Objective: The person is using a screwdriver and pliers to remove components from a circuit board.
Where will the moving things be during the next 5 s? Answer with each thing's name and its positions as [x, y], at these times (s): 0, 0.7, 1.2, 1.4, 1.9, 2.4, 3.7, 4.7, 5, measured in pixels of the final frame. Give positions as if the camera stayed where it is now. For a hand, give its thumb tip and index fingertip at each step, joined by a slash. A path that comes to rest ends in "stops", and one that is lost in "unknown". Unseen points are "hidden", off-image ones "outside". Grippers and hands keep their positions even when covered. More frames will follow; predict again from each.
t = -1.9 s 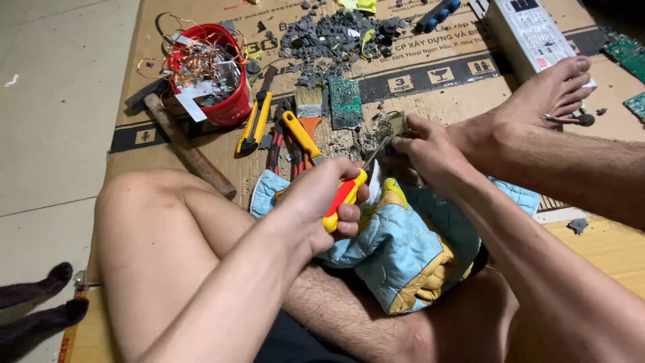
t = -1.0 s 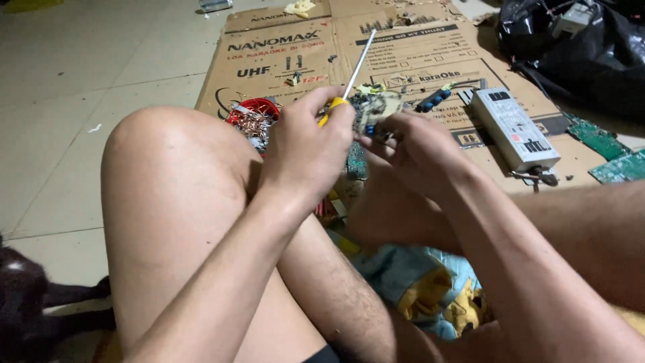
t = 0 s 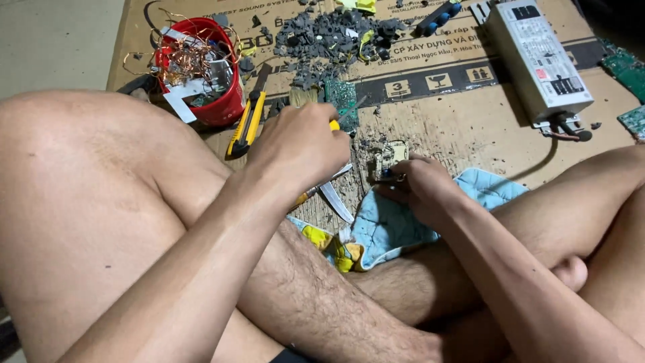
yellow and red screwdriver: [334, 125] [329, 146] [336, 138] [335, 139] [320, 112] [254, 114] [266, 135] stops
small circuit board, beige on one side and green on the other: [390, 161] [383, 160] [378, 158] [377, 157] [368, 168] [375, 172] [385, 173] stops
left hand: [337, 145]/[334, 126] [328, 161]/[323, 143] [325, 152]/[331, 143] [325, 155]/[330, 142] [319, 127]/[316, 109] [284, 129]/[274, 119] [372, 209]/[378, 200] [385, 199]/[380, 183] [383, 200]/[380, 181]
right hand: [392, 167]/[396, 162] [388, 165]/[391, 166] [383, 166]/[385, 161] [383, 168]/[384, 165] [377, 161]/[377, 152] [381, 159]/[375, 160] [396, 172]/[408, 160] [392, 175]/[406, 164] [392, 176]/[411, 165]

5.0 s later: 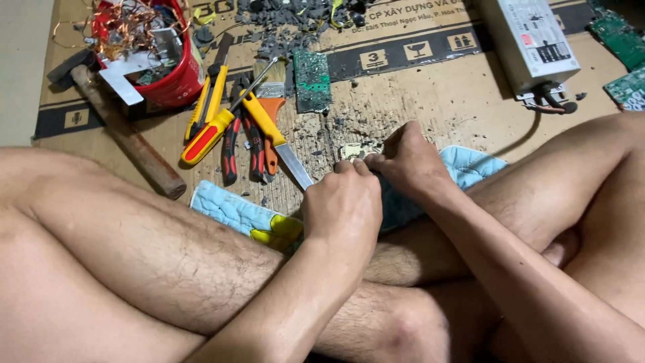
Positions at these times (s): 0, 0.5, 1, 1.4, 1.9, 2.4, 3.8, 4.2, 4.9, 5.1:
yellow and red screwdriver: [225, 118] [225, 118] [225, 118] [225, 118] [225, 118] [225, 118] [225, 118] [232, 110] [332, 173] [337, 168]
small circuit board, beige on one side and green on the other: [359, 153] [360, 151] [360, 150] [372, 149] [362, 148] [360, 152] [362, 141] [378, 118] [361, 131] [363, 133]
amber-handled flat screwdriver: hidden hidden hidden hidden hidden hidden [287, 144] [304, 173] hidden hidden
left hand: [356, 186]/[353, 166] [361, 182]/[354, 165] [364, 176]/[360, 166] [372, 161]/[364, 166] [359, 182]/[360, 173] [350, 203]/[350, 176] [293, 164]/[299, 151] [252, 127]/[249, 105] [326, 191]/[348, 177] [325, 194]/[351, 166]
right hand: [366, 160]/[387, 146] [371, 157]/[389, 149] [375, 161]/[382, 159] [373, 157]/[383, 156] [374, 158]/[384, 156] [368, 157]/[382, 156] [370, 143]/[374, 140] [390, 126]/[390, 122] [371, 137]/[374, 138] [370, 136]/[374, 130]

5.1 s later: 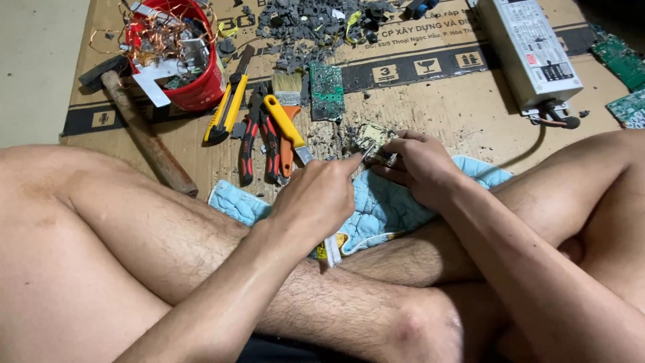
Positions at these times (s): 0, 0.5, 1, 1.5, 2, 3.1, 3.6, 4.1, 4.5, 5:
yellow and red screwdriver: [351, 170] [354, 175] [352, 177] [358, 174] [357, 174] [355, 174] [337, 183] [327, 199] [327, 205] [324, 194]
small circuit board, beige on one side and green on the other: [375, 139] [371, 141] [369, 141] [369, 140] [369, 141] [367, 140] [368, 143] [397, 126] [385, 145] [384, 147]
left hand: [338, 193]/[363, 169] [349, 190]/[370, 169] [348, 191]/[368, 171] [361, 181]/[379, 167] [355, 181]/[374, 165] [356, 191]/[374, 171] [346, 161]/[362, 152] [338, 157]/[344, 139] [336, 173]/[340, 155] [335, 168]/[331, 146]
right hand: [381, 143]/[385, 137] [380, 142]/[378, 136] [378, 141]/[375, 138] [378, 140]/[377, 137] [374, 140]/[376, 138] [377, 138]/[381, 134] [373, 141]/[371, 131] [393, 131]/[389, 115] [415, 149]/[416, 132] [393, 153]/[412, 139]

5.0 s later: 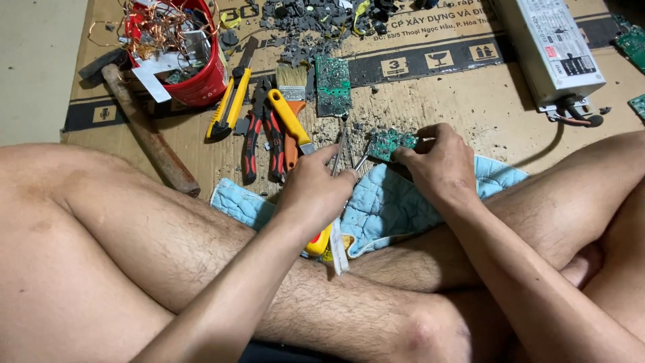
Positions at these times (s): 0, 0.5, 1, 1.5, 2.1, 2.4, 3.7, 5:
yellow and red screwdriver: [329, 197] [254, 119] [233, 119] stops
amber-handled flat screwdriver: [355, 169] [355, 169] [342, 181] [355, 177] [361, 176] [358, 175] [363, 173] [356, 179]
left hand: [341, 170]/[336, 146] [279, 142]/[271, 117] [344, 201]/[335, 180] [354, 198]/[359, 186] [359, 193]/[365, 183] [351, 189]/[357, 182] [363, 186]/[372, 181] [363, 197]/[363, 172]
right hand: [401, 153]/[421, 137] [398, 148]/[414, 131] [382, 166]/[387, 137] [380, 166]/[386, 139] [376, 168]/[387, 140] stops

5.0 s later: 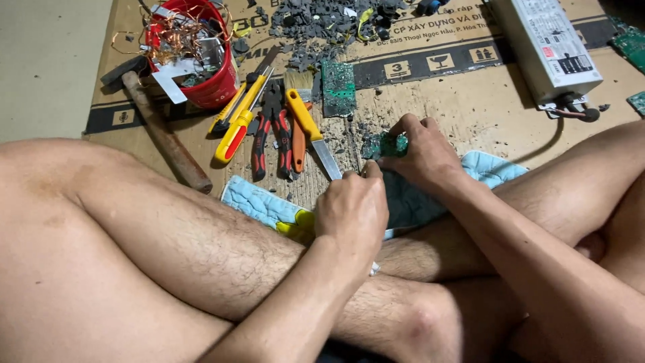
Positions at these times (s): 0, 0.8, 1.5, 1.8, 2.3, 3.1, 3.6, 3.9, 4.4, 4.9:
left hand: [368, 190]/[368, 167] [370, 198]/[371, 173] [372, 184]/[375, 174] [367, 181]/[378, 180] [357, 180]/[365, 178] [360, 195]/[365, 185] [362, 190]/[368, 173] [365, 187]/[368, 174] [369, 186]/[364, 168] [373, 183]/[367, 165]

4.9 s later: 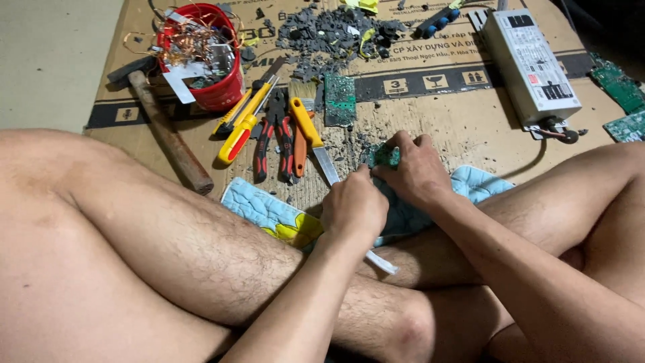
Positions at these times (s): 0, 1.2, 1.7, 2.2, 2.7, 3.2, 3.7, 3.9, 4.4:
left hand: [371, 188]/[365, 172] [359, 187]/[360, 174] [358, 193]/[356, 175] [365, 191]/[364, 174] [357, 189]/[353, 169] [362, 176]/[359, 172] [364, 189]/[366, 175] [363, 190]/[369, 174] [360, 183]/[375, 172]
right hand: [376, 173]/[389, 147] [379, 172]/[390, 147] [378, 173]/[389, 147] [379, 174]/[389, 147] [378, 173]/[386, 144] [377, 173]/[388, 145] [386, 170]/[398, 146] [384, 171]/[395, 147] [398, 159]/[405, 151]

